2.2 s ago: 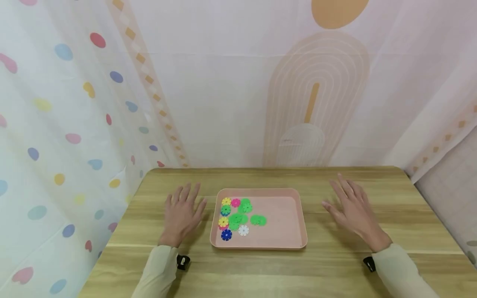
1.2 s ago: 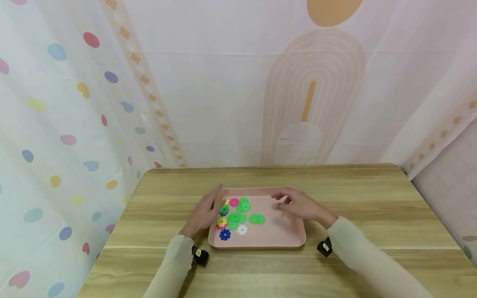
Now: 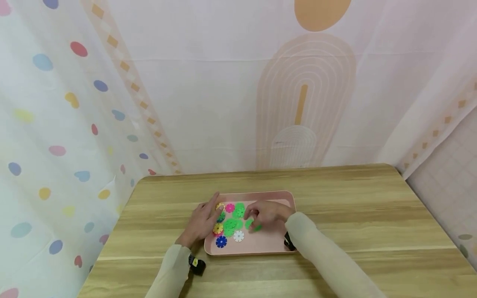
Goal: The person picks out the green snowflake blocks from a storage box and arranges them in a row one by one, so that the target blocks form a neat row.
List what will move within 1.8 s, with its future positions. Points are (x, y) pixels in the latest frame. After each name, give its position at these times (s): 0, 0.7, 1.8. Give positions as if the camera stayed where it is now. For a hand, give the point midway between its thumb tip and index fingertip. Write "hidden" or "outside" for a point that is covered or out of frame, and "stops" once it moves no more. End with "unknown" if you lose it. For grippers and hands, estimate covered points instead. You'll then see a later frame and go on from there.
green snowflake block: (249, 223) (250, 220) (252, 212)
right hand: (236, 224) (237, 223) (242, 210)

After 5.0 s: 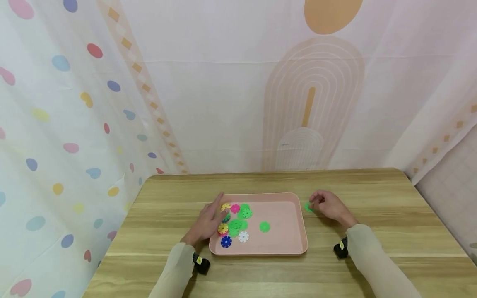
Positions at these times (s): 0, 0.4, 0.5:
right hand: (299, 203) (287, 196) (280, 198)

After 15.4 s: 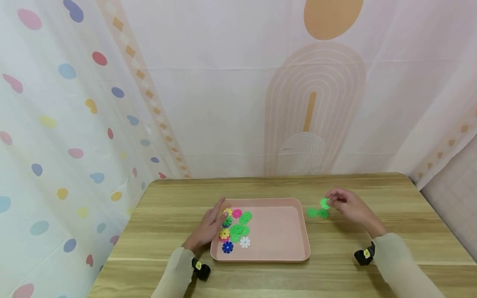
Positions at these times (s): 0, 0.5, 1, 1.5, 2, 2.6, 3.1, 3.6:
green snowflake block: (325, 203) (338, 213) (335, 213) stops
right hand: (315, 199) (327, 208) (324, 209) (323, 210) (323, 209) (323, 210) (322, 205) (292, 192)

